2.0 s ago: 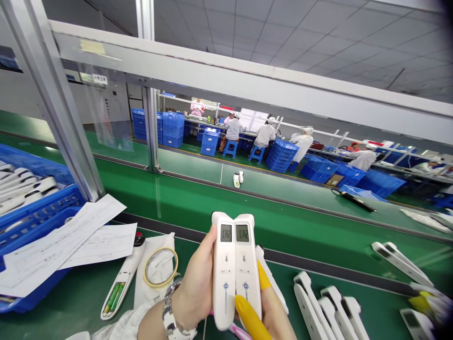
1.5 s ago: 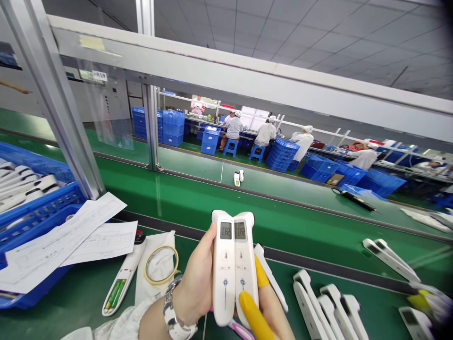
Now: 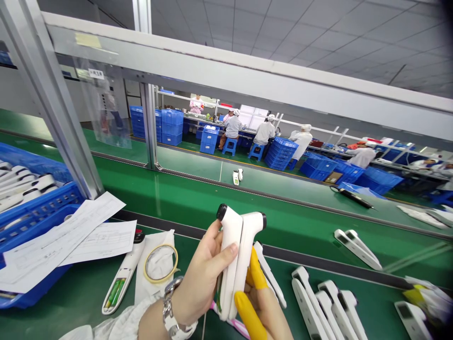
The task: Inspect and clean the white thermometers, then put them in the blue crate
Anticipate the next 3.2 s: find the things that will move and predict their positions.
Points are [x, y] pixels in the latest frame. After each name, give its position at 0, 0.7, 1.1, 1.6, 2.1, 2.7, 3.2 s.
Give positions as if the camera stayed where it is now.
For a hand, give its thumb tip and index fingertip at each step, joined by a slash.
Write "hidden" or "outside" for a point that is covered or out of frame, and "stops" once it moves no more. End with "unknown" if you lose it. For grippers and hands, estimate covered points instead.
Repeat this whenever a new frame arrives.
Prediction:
white thermometer: [229, 260] [228, 258] [229, 259] [230, 258] [227, 255] [222, 245] [232, 253]
white thermometer: [244, 260] [250, 260] [250, 261] [252, 260] [250, 260] [255, 255] [252, 260]
left hand: [239, 241]/[233, 219] [233, 234]/[222, 209] [237, 237]/[233, 215] [238, 241]/[229, 214] [232, 232]/[227, 213] [218, 220]/[216, 207] [226, 223]/[228, 211]
right hand: [238, 298]/[232, 263] [256, 275]/[249, 253] [255, 273]/[250, 251] [251, 277]/[251, 252] [266, 268]/[250, 250] [264, 255]/[256, 244] [261, 264]/[258, 240]

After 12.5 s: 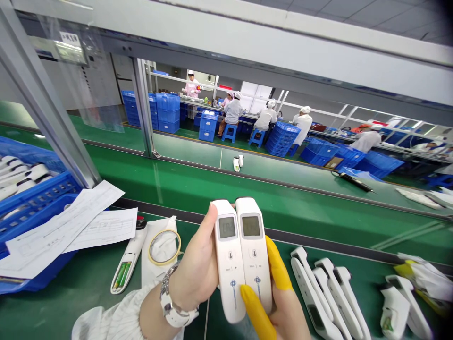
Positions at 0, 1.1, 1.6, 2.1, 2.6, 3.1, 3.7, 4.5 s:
white thermometer: [254, 255] hidden hidden [246, 256] [249, 257] [259, 261] [256, 259] [261, 263]
left hand: [215, 204]/[249, 211] [246, 228]/[232, 215] [236, 216]/[232, 211] [227, 215]/[224, 201] [233, 218]/[224, 203] [247, 226]/[239, 208] [247, 226]/[239, 206] [252, 239]/[242, 202]

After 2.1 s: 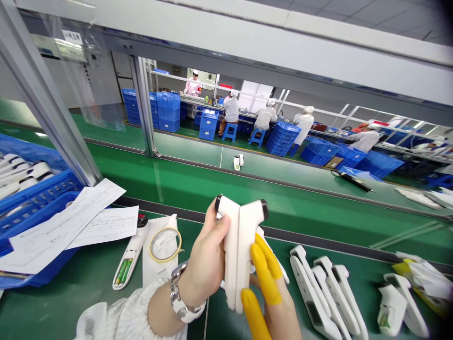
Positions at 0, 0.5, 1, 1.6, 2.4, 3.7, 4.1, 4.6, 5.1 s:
white thermometer: [231, 251] [234, 253] [235, 259] [234, 254] [236, 256] [230, 258] [226, 264] stops
white thermometer: [246, 253] [249, 254] [259, 258] [256, 256] [260, 259] [258, 250] [260, 254] [258, 255] [257, 255]
left hand: [227, 213]/[225, 199] [233, 216]/[225, 201] [247, 223]/[239, 206] [247, 224]/[239, 204] [252, 236]/[242, 200] [238, 214]/[227, 195] [218, 202]/[235, 197] [215, 201]/[235, 204] [230, 208]/[236, 205]
right hand: [248, 290]/[249, 253] [248, 285]/[260, 241] [254, 263]/[258, 227] [267, 257]/[262, 233] [260, 271]/[267, 236] [269, 251]/[255, 236] [268, 259]/[261, 237] [266, 262]/[259, 241] [263, 262]/[257, 240]

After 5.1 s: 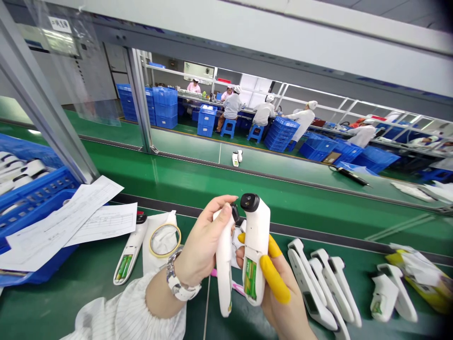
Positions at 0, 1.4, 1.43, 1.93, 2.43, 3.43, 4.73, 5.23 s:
white thermometer: [224, 259] [224, 237] [223, 237] [211, 230] [213, 233] [217, 233] [213, 231] [226, 240]
white thermometer: [256, 248] [248, 253] [246, 253] [228, 245] [228, 252] [228, 255] [230, 246] outside
pink and white toothbrush: [236, 286] [236, 286] [236, 286] [262, 270] [281, 258] [275, 258] [241, 288] [241, 288]
left hand: [229, 202]/[235, 199] [241, 215]/[227, 196] [240, 215]/[226, 196] [226, 202]/[212, 184] [234, 208]/[222, 188] [237, 212]/[225, 192] [233, 208]/[219, 190] [286, 317]/[298, 301]
right hand: [262, 254]/[256, 234] [249, 262]/[248, 230] [252, 258]/[248, 229] unknown

